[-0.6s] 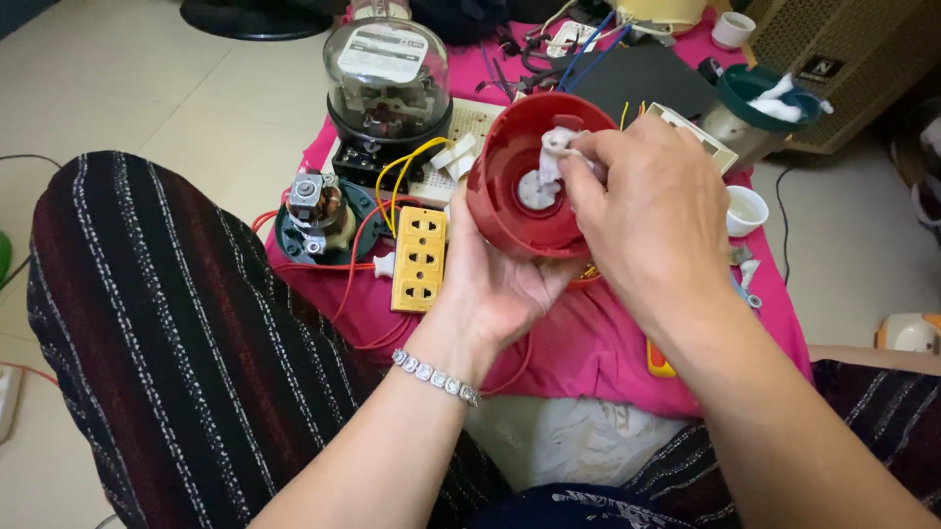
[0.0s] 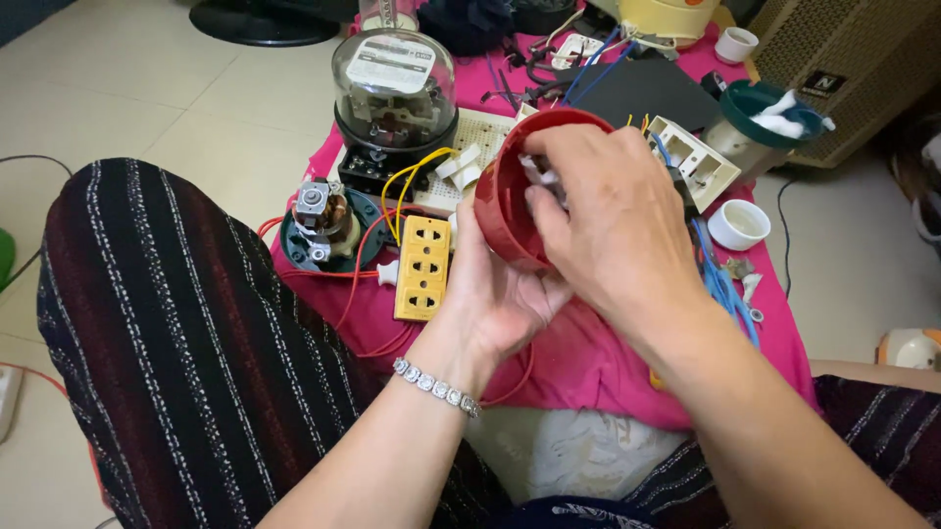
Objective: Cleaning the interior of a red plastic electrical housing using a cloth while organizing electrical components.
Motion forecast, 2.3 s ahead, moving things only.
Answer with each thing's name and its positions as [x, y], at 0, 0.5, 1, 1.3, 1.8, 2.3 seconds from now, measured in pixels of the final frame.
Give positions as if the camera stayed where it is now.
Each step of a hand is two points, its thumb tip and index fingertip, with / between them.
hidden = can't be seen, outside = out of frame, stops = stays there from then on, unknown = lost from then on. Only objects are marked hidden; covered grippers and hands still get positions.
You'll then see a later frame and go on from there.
small white cloth: [540, 173] [540, 171] [542, 177] [519, 156] [517, 170] [516, 170]
right hand: [541, 195]/[532, 150] [539, 199]/[549, 141] [533, 194]/[536, 158] [529, 175]/[528, 157] [510, 207]/[502, 193] [530, 177]/[524, 163]

